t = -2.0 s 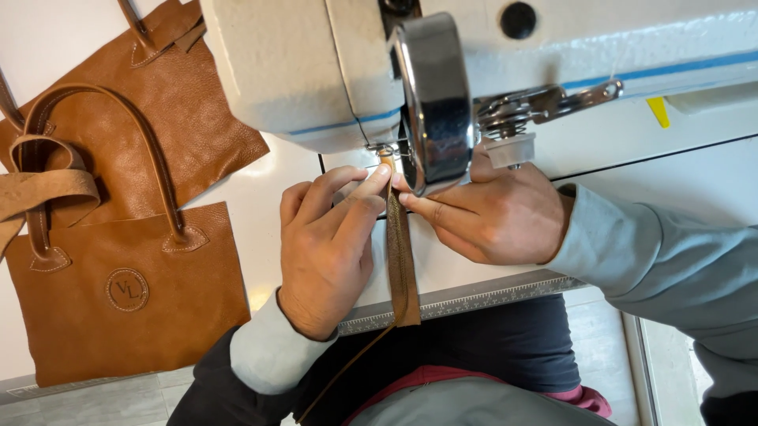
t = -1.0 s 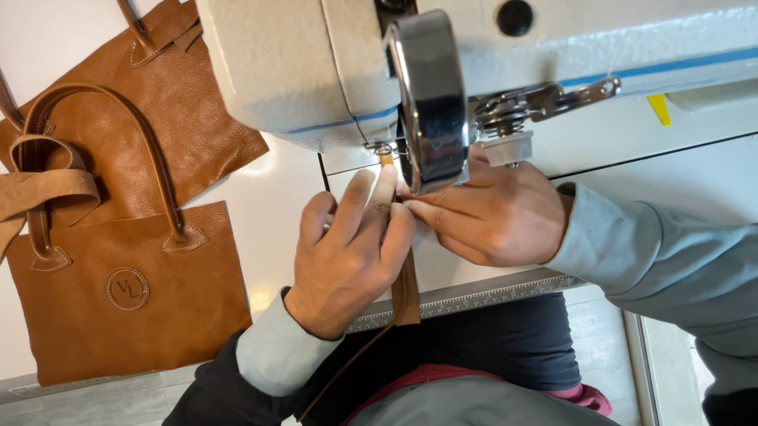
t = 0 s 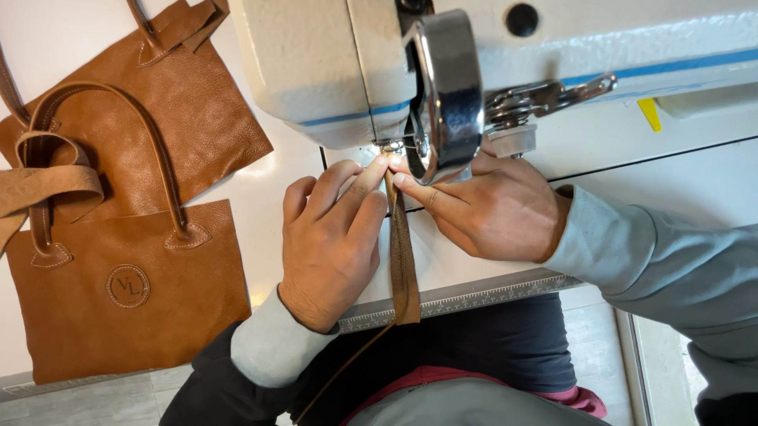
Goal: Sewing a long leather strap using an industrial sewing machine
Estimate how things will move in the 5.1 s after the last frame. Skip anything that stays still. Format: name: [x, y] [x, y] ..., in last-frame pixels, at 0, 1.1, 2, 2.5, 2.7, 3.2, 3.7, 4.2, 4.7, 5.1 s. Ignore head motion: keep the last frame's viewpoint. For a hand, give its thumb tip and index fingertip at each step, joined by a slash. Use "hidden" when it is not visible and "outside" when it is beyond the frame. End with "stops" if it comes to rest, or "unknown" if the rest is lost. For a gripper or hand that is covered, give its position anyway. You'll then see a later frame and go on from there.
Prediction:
thin brown cord: [360, 348] [369, 344] [372, 337] [374, 335] [375, 335] [376, 333] [378, 330] [385, 323] [389, 316] [387, 316]
left hand: [355, 194]/[374, 211] [374, 186]/[377, 208] [396, 190]/[390, 181] [376, 200]/[387, 186] [381, 195]/[387, 186] [375, 195]/[384, 181] [375, 189]/[383, 178] [379, 183]/[389, 174] [385, 184]/[398, 175] [380, 189]/[395, 174]
right hand: [438, 196]/[399, 177] [434, 190]/[392, 165] [435, 209]/[415, 196] [435, 197]/[396, 177] [429, 197]/[392, 175] [428, 192]/[392, 170] [428, 184]/[394, 165] [426, 223]/[405, 201] [425, 228]/[402, 203] [426, 231]/[407, 201]

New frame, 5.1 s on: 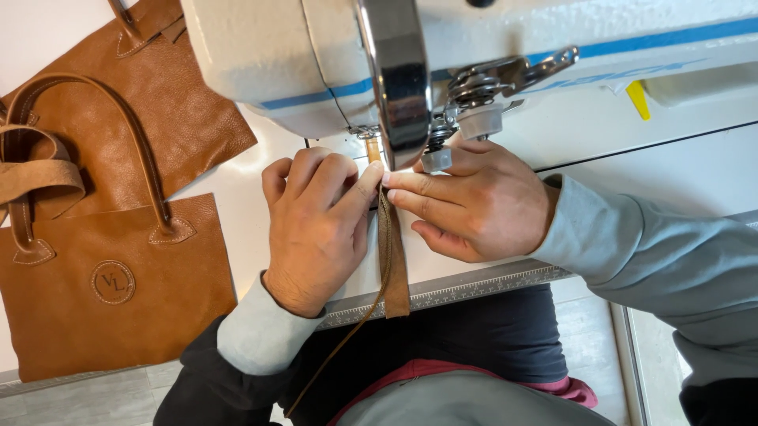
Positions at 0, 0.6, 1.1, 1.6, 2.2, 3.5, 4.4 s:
left hand: [364, 181]/[379, 165] [352, 176]/[368, 165] [349, 188]/[366, 161] [351, 179]/[361, 163] [354, 165]/[365, 155] [370, 188]/[375, 188] [368, 174]/[372, 163]
right hand: [411, 222]/[391, 192] [414, 185]/[377, 167] [417, 177]/[373, 160] [416, 176]/[375, 155] [416, 206]/[392, 196] [435, 178]/[385, 168] [425, 183]/[380, 162]

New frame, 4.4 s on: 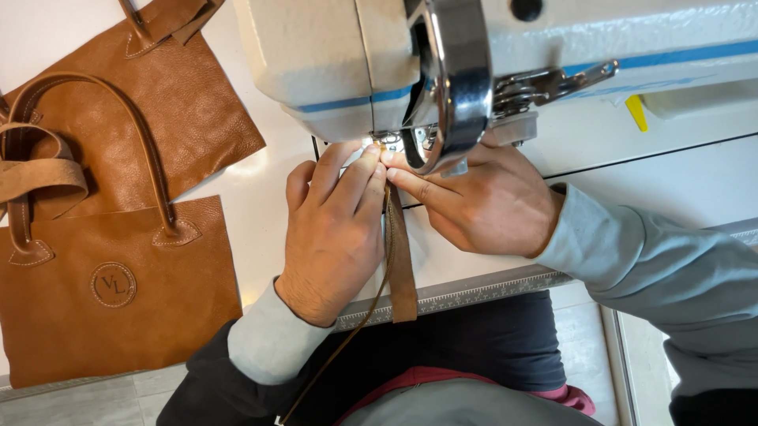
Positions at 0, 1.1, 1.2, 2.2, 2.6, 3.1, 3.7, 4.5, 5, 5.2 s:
thin brown cord: [373, 308] [370, 307] [370, 305] [367, 305] [367, 306] stops
left hand: [380, 178]/[383, 168] [367, 178]/[377, 164] [372, 178]/[379, 169] [374, 188]/[387, 177] [378, 197]/[382, 206] [366, 188]/[384, 170] [370, 181]/[380, 170] [366, 171]/[373, 163] [378, 183]/[390, 175] [384, 188]/[389, 175]
right hand: [433, 189]/[390, 167] [424, 210]/[403, 195] [424, 215]/[401, 202] [423, 234]/[398, 214] [425, 201]/[386, 177] [423, 198]/[389, 179] [424, 190]/[386, 170] [417, 193]/[385, 160] [420, 216]/[399, 205] [427, 222]/[399, 209]

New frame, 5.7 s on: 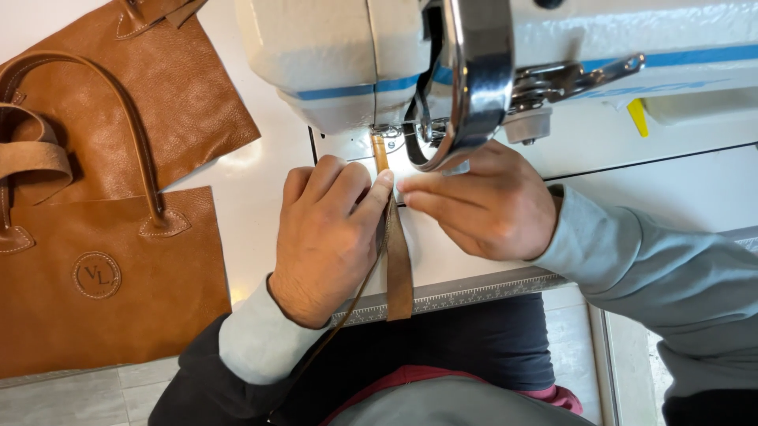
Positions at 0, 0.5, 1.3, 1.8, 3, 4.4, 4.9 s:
left hand: [384, 187]/[383, 172] [359, 180]/[375, 170] [368, 176]/[369, 175] [355, 173]/[363, 170] [369, 175]/[377, 167] [369, 177]/[374, 161] [361, 178]/[377, 158]
right hand: [425, 205]/[409, 199] [421, 193]/[387, 182] [427, 178]/[383, 170] [427, 169]/[382, 160] [417, 204]/[403, 192] [438, 170]/[383, 150] [439, 189]/[403, 178]

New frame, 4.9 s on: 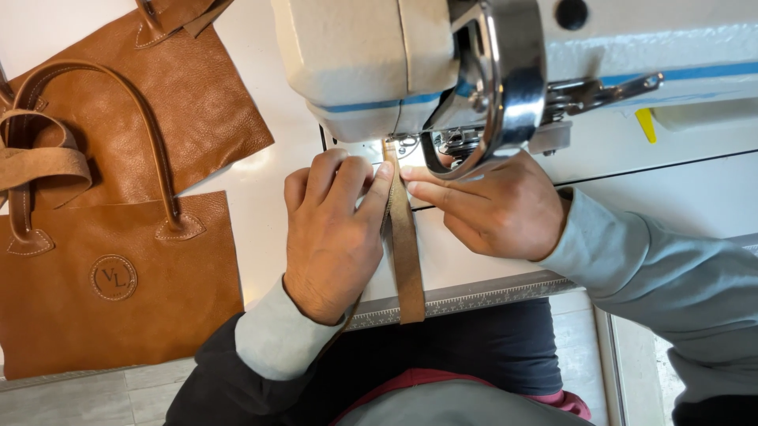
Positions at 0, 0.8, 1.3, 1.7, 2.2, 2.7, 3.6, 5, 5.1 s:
thin brown cord: [355, 310] [347, 326] [405, 317] [440, 311] [431, 316] [415, 311] stops
left hand: [371, 184]/[387, 164] [386, 191]/[389, 182] [395, 220]/[394, 206] [464, 385]/[452, 390] [368, 205]/[376, 194] [390, 196]/[391, 186] [394, 198]/[393, 190] [387, 211]/[391, 185] [386, 207]/[391, 186]
right hand: [447, 194]/[412, 184] [437, 211]/[416, 199] [433, 234]/[407, 220] [417, 236]/[400, 218] [415, 231]/[410, 228] [420, 216]/[405, 207] [421, 228]/[413, 217] [434, 197]/[393, 178] [433, 197]/[392, 177]

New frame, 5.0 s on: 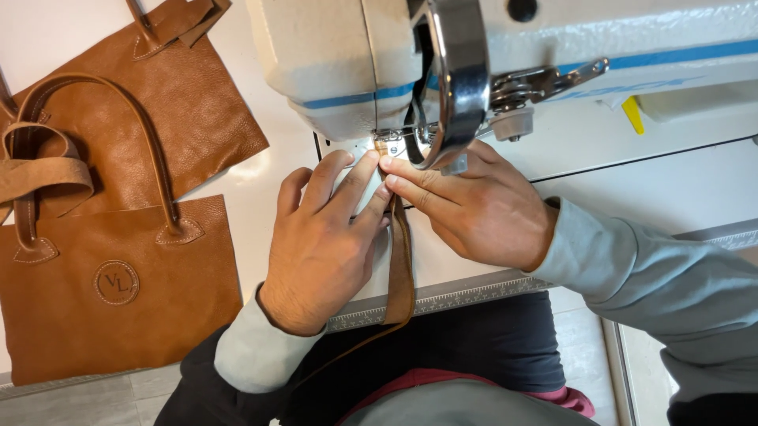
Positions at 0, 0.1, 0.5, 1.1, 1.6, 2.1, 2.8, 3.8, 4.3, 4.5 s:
thin brown cord: [413, 305] [413, 306] [409, 306] [404, 307] [403, 306] [404, 309] [401, 313] [390, 316] [351, 344] [355, 343]
left hand: [382, 208]/[385, 183] [380, 205]/[384, 184] [382, 202]/[381, 181] [370, 185]/[378, 169] [384, 187]/[385, 182] [393, 197]/[390, 183] [385, 210]/[387, 194] [369, 201]/[384, 175] [380, 194]/[387, 173] [379, 193]/[394, 180]
right hand: [427, 194]/[386, 176] [426, 193]/[385, 175] [429, 189]/[385, 166] [425, 188]/[393, 167] [434, 211]/[405, 206] [427, 221]/[406, 213] [435, 197]/[388, 181] [436, 179]/[386, 163] [419, 214]/[400, 205] [422, 213]/[402, 207]

